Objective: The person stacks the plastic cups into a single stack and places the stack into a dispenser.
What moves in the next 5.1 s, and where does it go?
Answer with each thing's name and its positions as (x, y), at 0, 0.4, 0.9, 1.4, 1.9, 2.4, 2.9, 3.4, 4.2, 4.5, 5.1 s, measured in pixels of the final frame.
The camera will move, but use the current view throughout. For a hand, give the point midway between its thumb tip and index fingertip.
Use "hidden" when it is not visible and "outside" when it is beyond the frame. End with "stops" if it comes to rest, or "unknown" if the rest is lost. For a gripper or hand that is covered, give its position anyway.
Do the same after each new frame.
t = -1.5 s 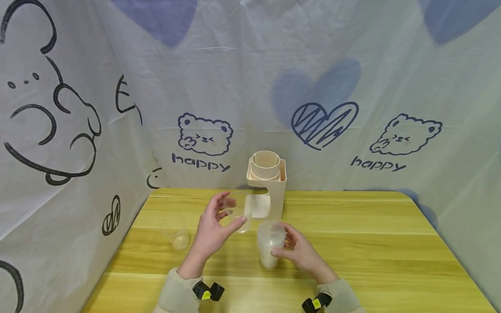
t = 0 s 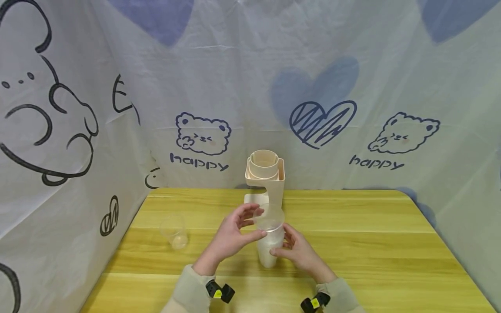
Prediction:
clear plastic cup: (268, 223) (270, 228) (270, 234) (271, 235) (270, 236) hidden hidden hidden hidden hidden hidden
left hand: (261, 215) (263, 219) (263, 224) (262, 226) (262, 226) (257, 224) (214, 206) (170, 204) (171, 218) (174, 219) (175, 221)

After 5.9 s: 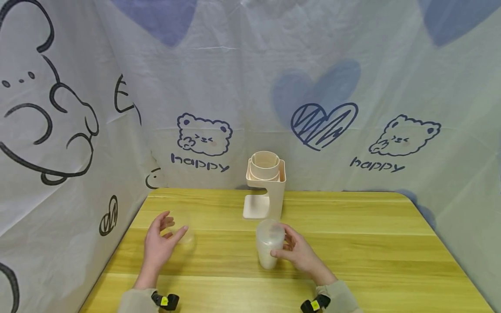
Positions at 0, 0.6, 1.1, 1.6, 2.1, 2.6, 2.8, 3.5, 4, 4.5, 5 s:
clear plastic cup: (182, 228) (199, 218) (222, 213) (242, 209) (257, 209) (264, 212) (266, 215) (270, 228) (271, 232) (271, 235) (271, 237)
left hand: (181, 215) (198, 205) (221, 202) (238, 200) (250, 203) (257, 208) (259, 211) (262, 219) (263, 223) (262, 226) (263, 227)

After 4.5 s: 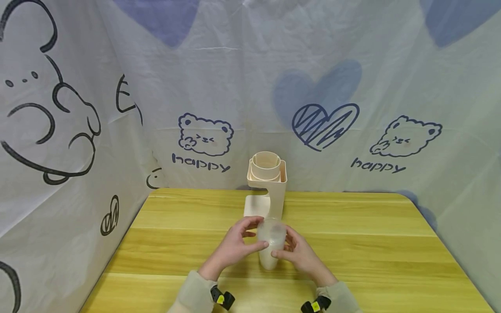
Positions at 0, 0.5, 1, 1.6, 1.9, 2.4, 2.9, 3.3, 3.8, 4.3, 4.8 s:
stack of translucent plastic cups: (271, 245) (271, 245) (270, 244) (270, 243) (269, 243) (270, 243) (269, 243) (269, 238) (270, 224) (268, 203) (268, 181)
right hand: (270, 232) (270, 232) (270, 232) (274, 231) (275, 230) (274, 230) (274, 229) (274, 224) (275, 210) (274, 190) (274, 166)

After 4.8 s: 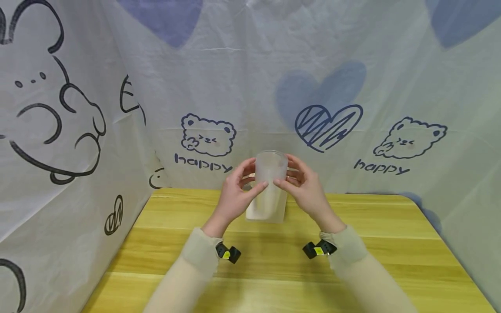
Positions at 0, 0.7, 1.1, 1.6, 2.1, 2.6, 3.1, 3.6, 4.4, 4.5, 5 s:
stack of translucent plastic cups: (270, 182) (271, 156) (271, 144) (271, 138) (269, 142) (268, 152) (269, 159) (269, 160) (268, 162) (268, 163) (268, 168)
left hand: (260, 170) (261, 144) (261, 133) (261, 126) (260, 131) (260, 144) (259, 153) (257, 148) (258, 148) (258, 148) (258, 153)
right hand: (276, 167) (277, 141) (276, 129) (276, 122) (274, 127) (273, 142) (273, 150) (273, 150) (274, 148) (274, 149) (273, 154)

